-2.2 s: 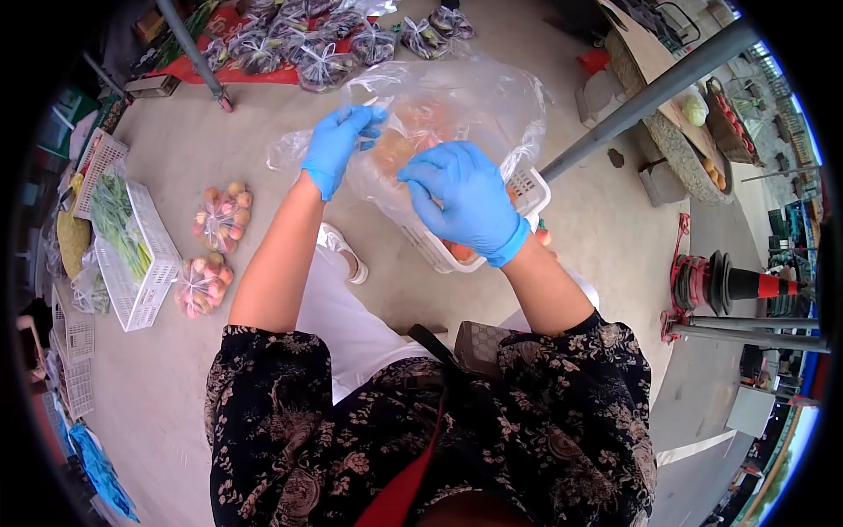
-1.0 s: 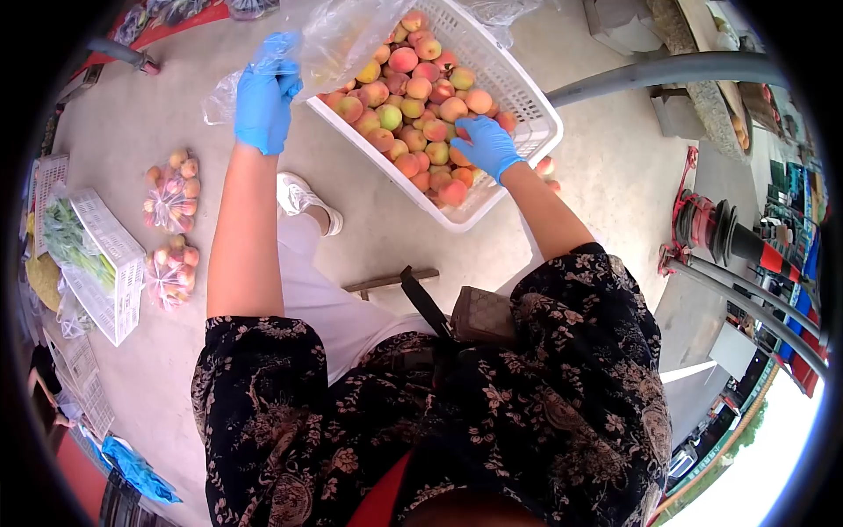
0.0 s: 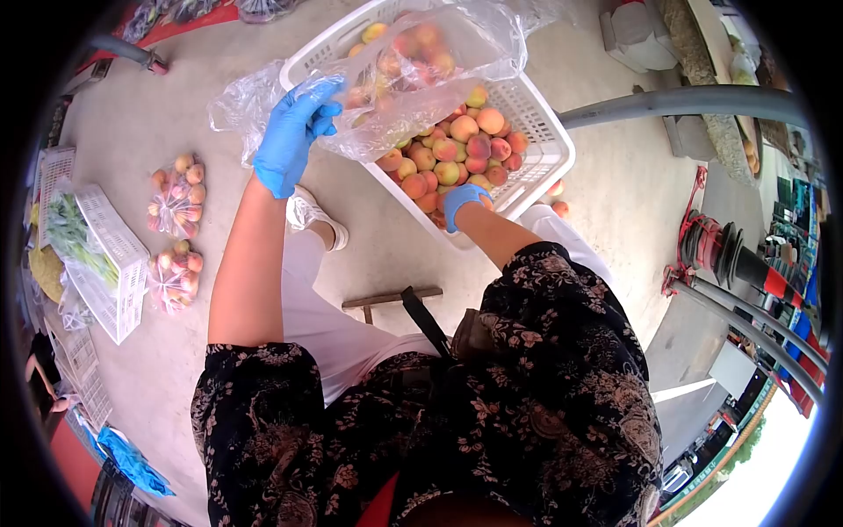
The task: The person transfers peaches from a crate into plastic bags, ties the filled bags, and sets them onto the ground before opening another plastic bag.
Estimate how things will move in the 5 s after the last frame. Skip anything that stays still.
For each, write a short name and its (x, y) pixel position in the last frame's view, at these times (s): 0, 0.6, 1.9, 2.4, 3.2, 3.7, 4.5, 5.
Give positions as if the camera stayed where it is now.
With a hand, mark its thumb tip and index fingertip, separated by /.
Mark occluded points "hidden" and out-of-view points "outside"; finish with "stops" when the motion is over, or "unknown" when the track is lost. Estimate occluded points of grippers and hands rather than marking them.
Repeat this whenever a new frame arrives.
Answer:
clear plastic bag: (421, 76) (403, 106) (373, 128) (403, 144) (363, 136) (387, 145) (406, 143) (372, 121)
orange-red peach: (459, 151) (435, 130) hidden hidden hidden hidden hidden hidden
left hand: (323, 83)/(340, 79) (371, 131)/(389, 126) (346, 149)/(364, 150) (389, 163)/(408, 163) (358, 168)/(378, 166) (371, 157)/(392, 148) (370, 158)/(392, 147) (366, 151)/(388, 146)
right hand: (454, 222)/(460, 211) (464, 96)/(430, 102) (385, 26)/(401, 9) (457, 183)/(444, 162) (348, 64)/(355, 66) (392, 51)/(372, 76) (406, 82)/(398, 78) (373, 94)/(364, 68)

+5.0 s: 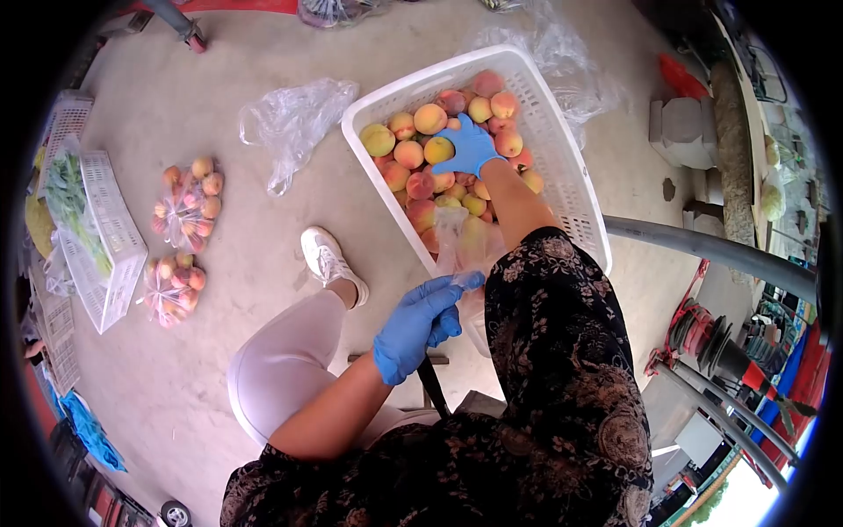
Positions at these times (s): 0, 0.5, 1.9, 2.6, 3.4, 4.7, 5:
clear plastic bag: (465, 248) (518, 293) (481, 264) (505, 285) (500, 259) (490, 231) (495, 246)
yellow-orange peach: (439, 150) (515, 206) hidden hidden hidden hidden hidden
left hand: (457, 289)/(474, 279) (462, 286)/(479, 274) (454, 292)/(474, 280) (472, 304)/(489, 286) (460, 284)/(481, 276) (442, 275)/(460, 268) (457, 274)/(477, 262)
right hand: (441, 171)/(436, 135) (600, 184)/(534, 165) (472, 141)/(479, 135) (488, 293)/(489, 275) (514, 182)/(512, 167) (518, 103)/(506, 113) (529, 110)/(506, 121)

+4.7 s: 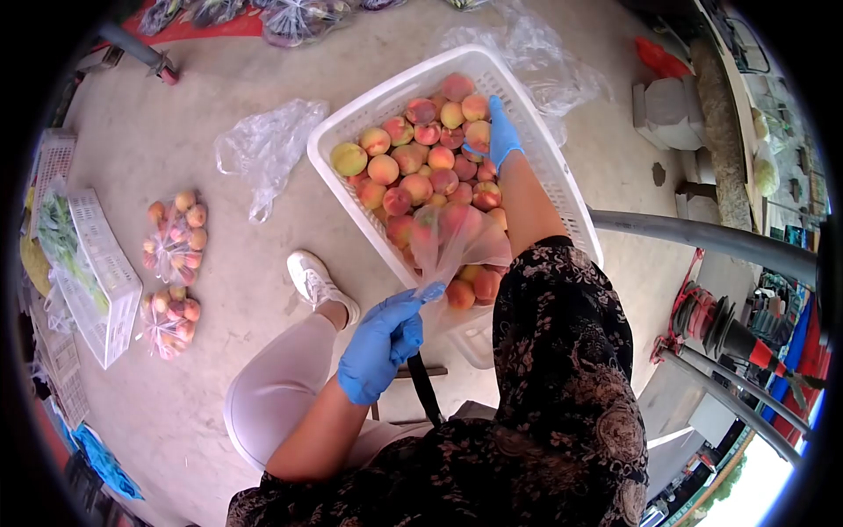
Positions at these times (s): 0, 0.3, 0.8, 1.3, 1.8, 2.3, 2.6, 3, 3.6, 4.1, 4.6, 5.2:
clear plastic bag: (461, 250) (467, 266) (467, 301) (426, 275) (456, 297) (456, 301) (435, 301) (426, 286) (464, 295) (471, 317) (449, 287) (411, 257)
orange-red peach: hidden hidden hidden (394, 201) (560, 253) hidden hidden hidden hidden hidden hidden hidden
left hand: (413, 302)/(435, 290) (428, 300)/(450, 283) (465, 329)/(478, 301) (447, 325)/(459, 306) (456, 328)/(469, 298) (498, 361)/(498, 329) (491, 361)/(493, 341) (466, 347)/(471, 341) (469, 337)/(482, 322) (488, 338)/(501, 319) (429, 312)/(449, 298) (425, 313)/(441, 306)
right hand: (489, 104)/(479, 116) (499, 112)/(477, 125) (472, 275)/(482, 258) (385, 219)/(392, 191) (593, 254)/(530, 234) (440, 214)/(442, 201) (390, 240)/(385, 229) (377, 203)/(376, 188) (516, 172)/(496, 164) (469, 302)/(471, 279) (430, 169)/(444, 160) (368, 160)/(373, 148)

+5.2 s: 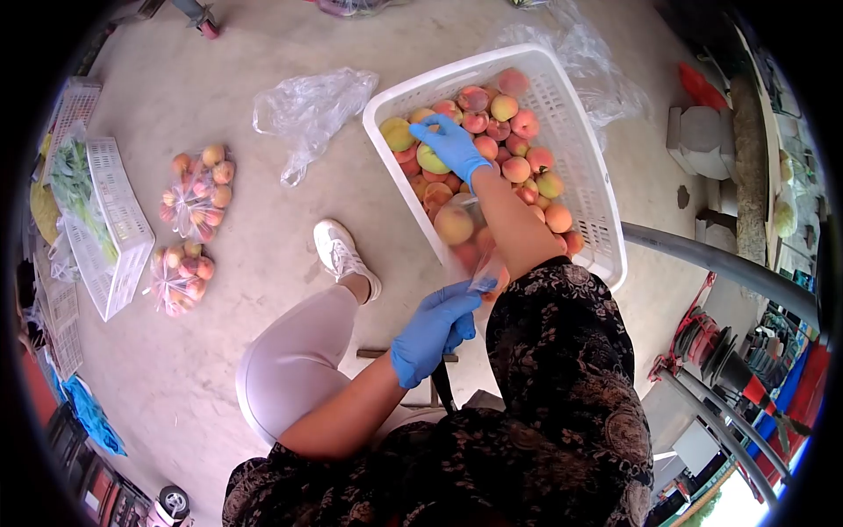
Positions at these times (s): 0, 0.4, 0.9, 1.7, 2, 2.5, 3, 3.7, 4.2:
clear plastic bag: (468, 240) (506, 277) (538, 321) (465, 244) (518, 292) (526, 291) (545, 320) (530, 326) (550, 321)
green peach: (433, 157) (510, 158) (534, 287) (537, 294) (538, 297) (536, 289) (542, 311) (523, 317) (545, 311)
large yellow-green peach: (396, 134) (396, 134) (396, 134) (417, 171) (546, 251) (490, 271) hidden hidden hidden
left hand: (476, 296)/(489, 292) (494, 299)/(510, 289) (505, 298)/(521, 289) (477, 300)/(484, 292) (461, 274)/(481, 268) (514, 302)/(527, 298) (564, 285)/(562, 287) (525, 288)/(518, 304) (544, 274)/(546, 282)
right hand: (422, 138)/(427, 127) (513, 127)/(499, 133) (544, 263)/(529, 264) (422, 182)/(426, 162) (554, 282)/(538, 224) (560, 297)/(577, 289) (610, 298)/(608, 311) (627, 292)/(625, 301) (638, 294)/(625, 284)

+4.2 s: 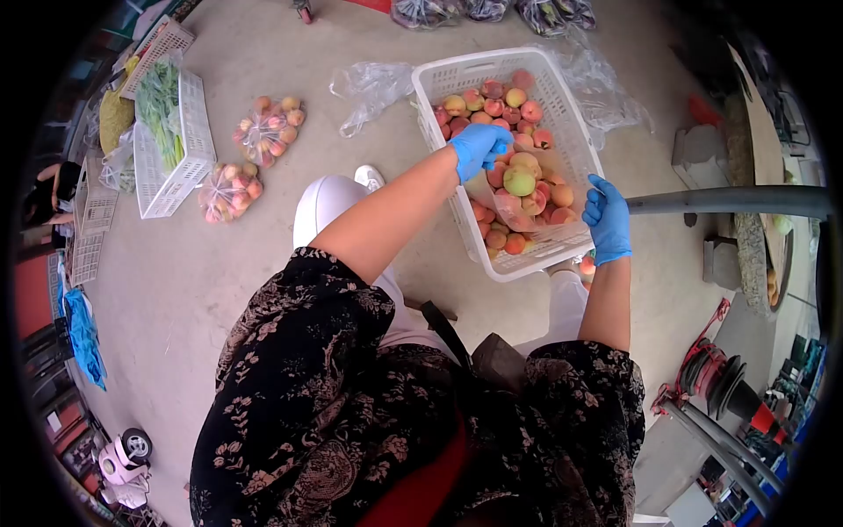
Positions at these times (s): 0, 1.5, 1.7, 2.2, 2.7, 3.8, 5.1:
clear plastic bag: (524, 191) (511, 192) (517, 187) (526, 180) (512, 174) (515, 169) (513, 161)
left hand: (510, 134)/(512, 142) (496, 177)/(499, 182) (500, 165)/(507, 163) (533, 128)/(522, 137) (472, 136)/(475, 138) (529, 168)/(526, 162) (536, 146)/(537, 143)
right hand: (601, 181)/(590, 176) (559, 195)/(562, 200) (566, 188)/(566, 196) (576, 162)/(581, 172) (575, 175)/(576, 177) (524, 147)/(523, 156) (524, 167)/(529, 166)

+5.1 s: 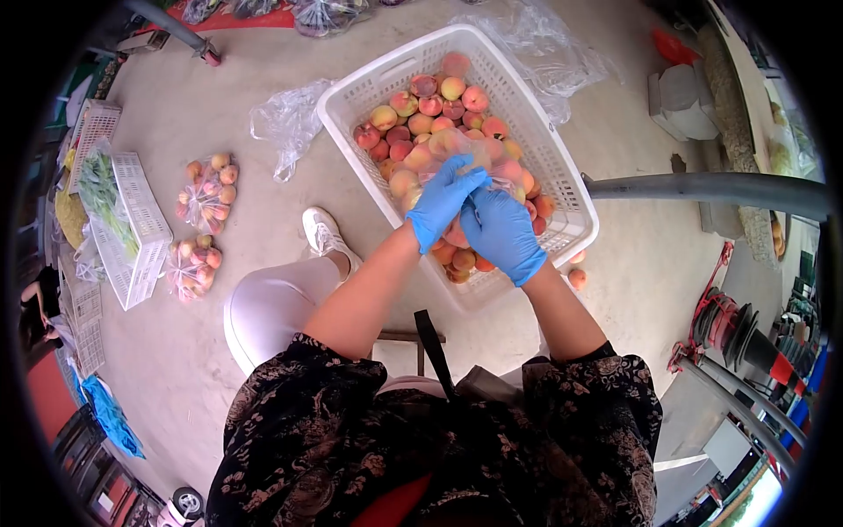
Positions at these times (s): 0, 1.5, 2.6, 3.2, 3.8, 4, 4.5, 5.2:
clear plastic bag: (458, 182) (227, 324) stops
clear plastic bag: (288, 123) (288, 123) (288, 123) (285, 212) (451, 210) (560, 318) (416, 244) (415, 285)
left hand: (475, 173)/(478, 165) (180, 331)/(186, 329) (294, 177)/(290, 170) (170, 312)/(192, 263) (294, 275)/(309, 278) unknown
right hand: (465, 207)/(473, 202) (435, 257)/(443, 240) (368, 201)/(378, 186) (247, 282)/(249, 228) (611, 337)/(586, 317) unknown

